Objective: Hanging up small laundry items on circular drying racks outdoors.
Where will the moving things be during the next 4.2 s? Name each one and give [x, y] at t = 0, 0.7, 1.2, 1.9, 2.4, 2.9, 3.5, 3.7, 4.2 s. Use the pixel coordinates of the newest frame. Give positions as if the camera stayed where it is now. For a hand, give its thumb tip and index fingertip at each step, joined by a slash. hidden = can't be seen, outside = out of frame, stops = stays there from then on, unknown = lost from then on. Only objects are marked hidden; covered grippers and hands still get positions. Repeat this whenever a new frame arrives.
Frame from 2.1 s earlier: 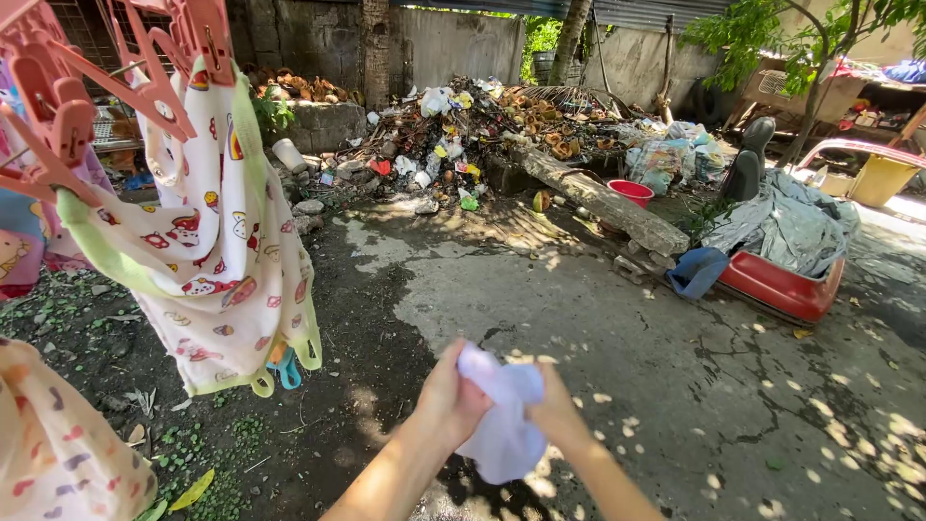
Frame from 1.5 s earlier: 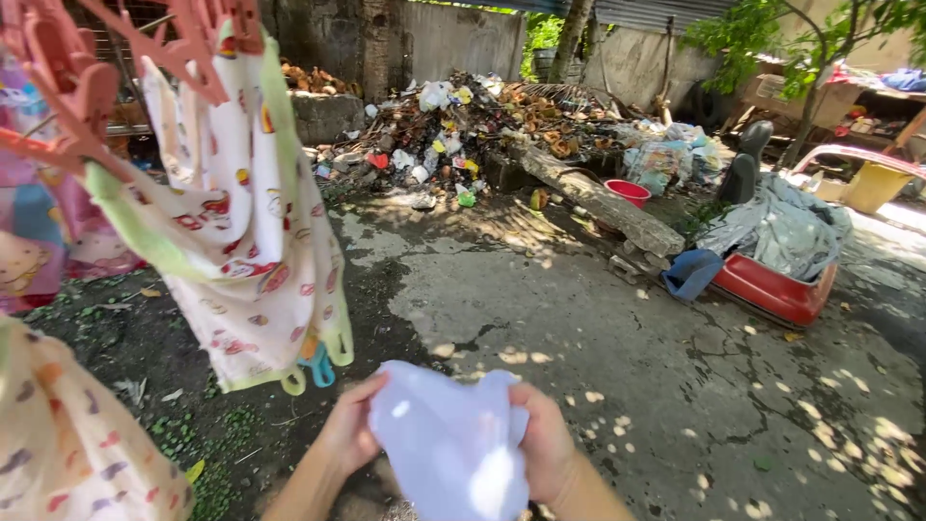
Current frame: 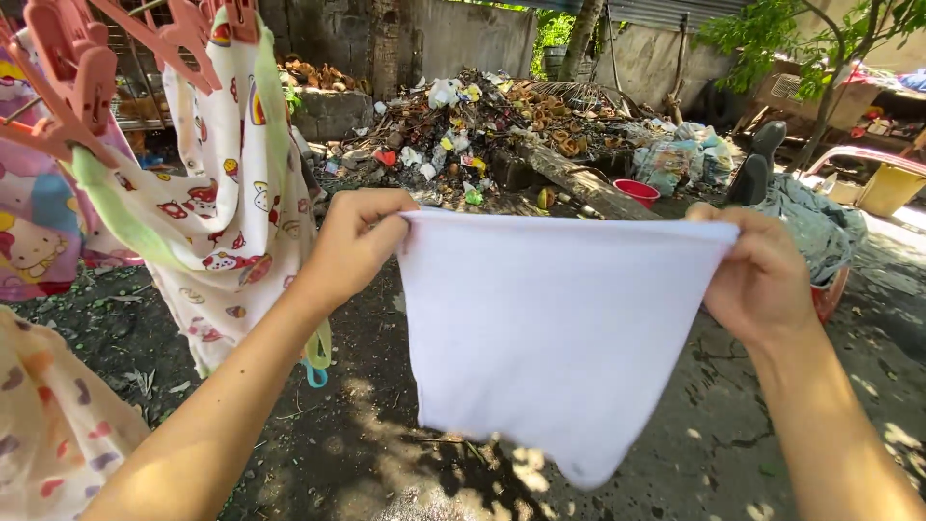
white camisole: [543, 333] [495, 342] [491, 370] [260, 459] outside [115, 419] [137, 409] [94, 465] outside
left hand: [400, 227]/[414, 234] [408, 307]/[406, 299] [486, 333]/[468, 293] [237, 415]/[220, 396] outside outside outside outside [64, 362]/[119, 322]
right hand: [724, 247]/[712, 250] [619, 299]/[611, 298] [476, 313]/[460, 303] [296, 383]/[290, 377] [296, 430]/[267, 409] [387, 312]/[368, 307] [333, 281]/[292, 266] [195, 309]/[117, 291] [14, 399]/outside

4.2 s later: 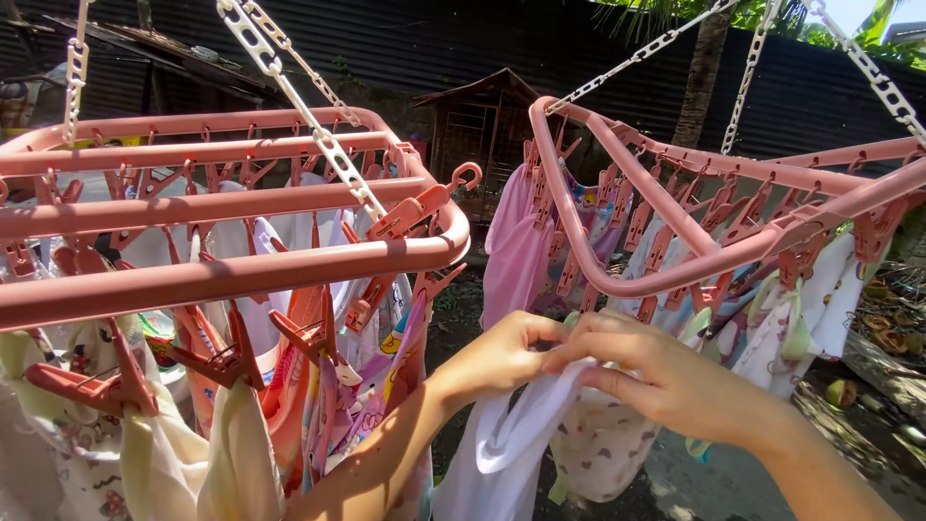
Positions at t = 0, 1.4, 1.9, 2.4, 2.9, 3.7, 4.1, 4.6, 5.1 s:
white camisole: [503, 449] [492, 373] [496, 384] [514, 399] [510, 376] [519, 366] [545, 390] [545, 367] [533, 379]
pink clip drying rack: [716, 188] [683, 192] [690, 191] [700, 192] [689, 191] [694, 199] [693, 195] [697, 193] [704, 194]
left hand: [562, 366]/[583, 355] [536, 290]/[533, 284] [540, 285]/[545, 300] [555, 286]/[559, 300] [555, 290]/[540, 300] [573, 283]/[563, 281] [540, 304]/[565, 286] [552, 292]/[551, 279] [537, 291]/[557, 277]
right hand: [583, 379]/[554, 376] [569, 270]/[554, 254] [570, 270]/[561, 257] [591, 273]/[586, 260] [590, 272]/[601, 271] [595, 285]/[600, 282] [587, 268]/[600, 273] [586, 261]/[586, 250] [574, 255]/[583, 247]

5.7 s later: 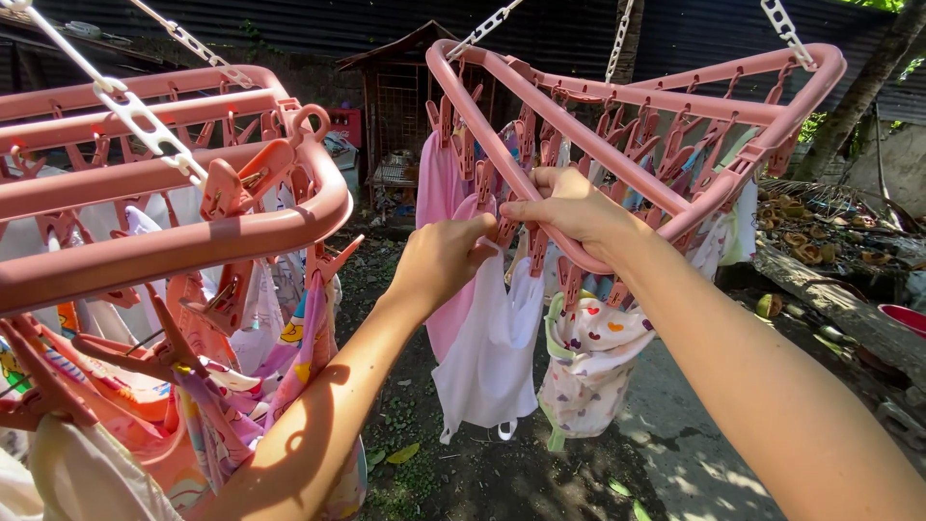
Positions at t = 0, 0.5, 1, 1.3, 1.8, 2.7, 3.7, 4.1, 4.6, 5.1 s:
white camisole: [489, 347] [481, 344] [480, 352] [497, 355] [497, 343] [486, 340] [502, 333] [504, 443] stops
pink clip drying rack: [629, 127] [629, 129] [632, 127] [621, 128] [625, 127] [637, 127] [623, 132] [605, 107] [563, 167] [563, 167]
left hand: [491, 250]/[487, 231] [486, 241]/[479, 242] [483, 241]/[484, 236] [484, 240]/[472, 249] [494, 226]/[491, 230] [519, 251]/[503, 236] [473, 337]/[471, 306] [478, 295]/[475, 270] [511, 357]/[525, 334] outside
right hand: [505, 210]/[511, 202] [498, 213]/[510, 204] [502, 216]/[511, 202] [504, 220]/[514, 207] [506, 214]/[516, 208] [507, 215]/[509, 199] [509, 242]/[532, 175] [595, 226]/[572, 213] [617, 410]/[590, 391] outside

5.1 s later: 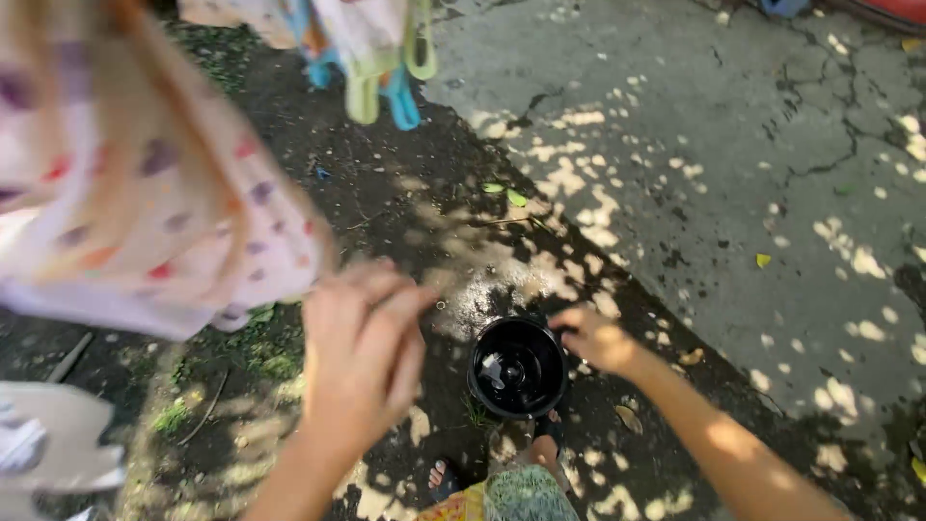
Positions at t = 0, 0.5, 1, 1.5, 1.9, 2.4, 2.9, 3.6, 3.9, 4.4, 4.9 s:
pastel patterned washcloth: [493, 370] [493, 370] [491, 353] [472, 384] [579, 309] [659, 96] [649, 16] outside outside outside outside
left hand: [411, 327]/[422, 289] [436, 443]/[422, 399] [450, 442]/[434, 406] unknown
right hand: [563, 340]/[551, 325] [527, 434]/[519, 431] [498, 409]/[492, 391] [496, 419]/[493, 410] [595, 310]/[602, 302] [707, 80]/[696, 62] outside outside outside outside outside

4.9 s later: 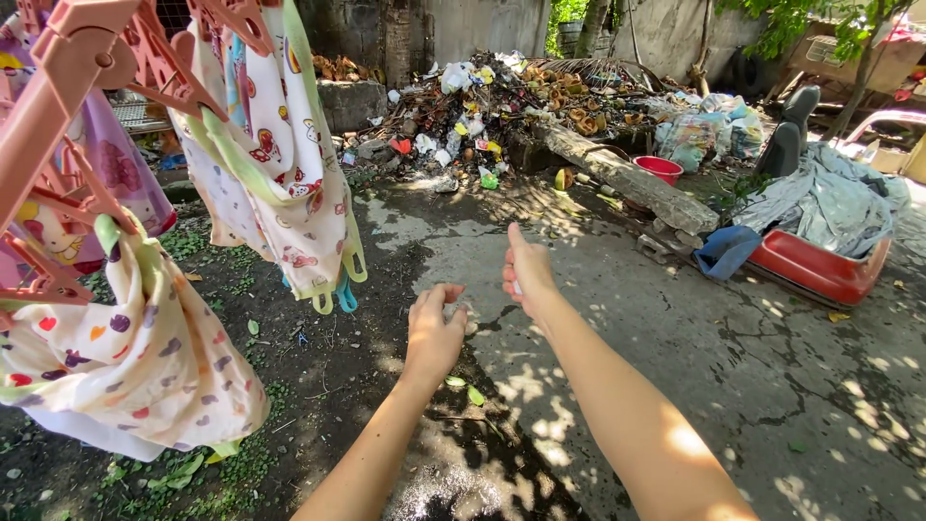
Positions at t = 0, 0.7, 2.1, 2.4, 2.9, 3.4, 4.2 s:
pastel patterned washcloth: [517, 287] [484, 290] hidden [512, 239] [519, 258] [486, 263] hidden
left hand: [463, 311]/[456, 292] [465, 311]/[460, 294] [456, 306]/[449, 282] [462, 311]/[456, 288] [475, 303]/[469, 279] [468, 258]/[467, 261] [459, 285]/[454, 264]
right hand: [508, 232]/[508, 258] [476, 265]/[470, 264] [498, 186]/[502, 226] [495, 200]/[498, 224] [510, 192]/[515, 231] [484, 245]/[468, 236] [508, 195]/[519, 227]

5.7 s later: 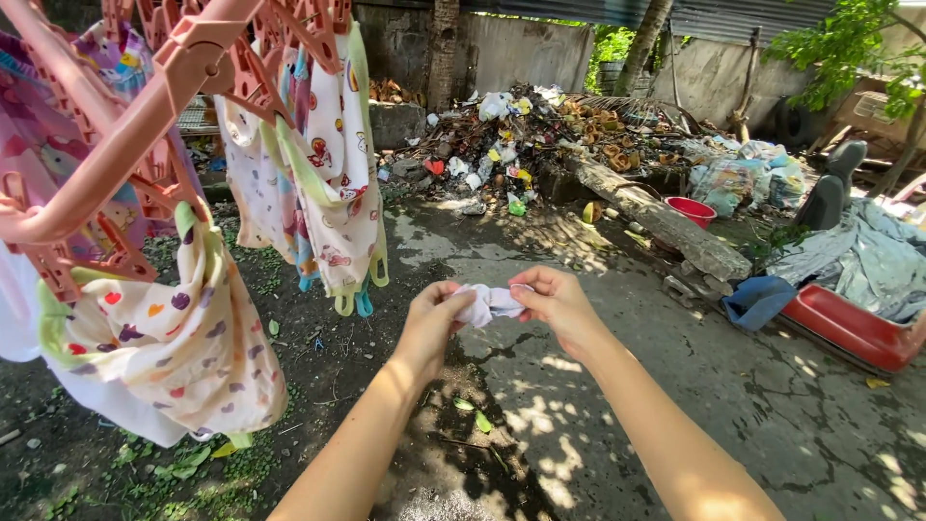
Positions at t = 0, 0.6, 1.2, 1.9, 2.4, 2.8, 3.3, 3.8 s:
pastel patterned washcloth: [488, 302] [490, 329] [502, 333] [511, 341] [549, 372] [494, 365] [543, 232] [513, 332]
left hand: [468, 292]/[465, 289] [468, 289]/[473, 296] [486, 337]/[482, 325] [456, 328]/[462, 332] [474, 350]/[487, 321] [507, 318]/[498, 317] [492, 225]/[491, 218] [483, 286]/[483, 278]
right hand: [513, 290]/[510, 286] [523, 304]/[513, 311] [537, 286]/[532, 291] [554, 283]/[551, 289] [548, 299]/[549, 301] [543, 349]/[541, 340] [591, 261]/[591, 266] [568, 299]/[570, 304]

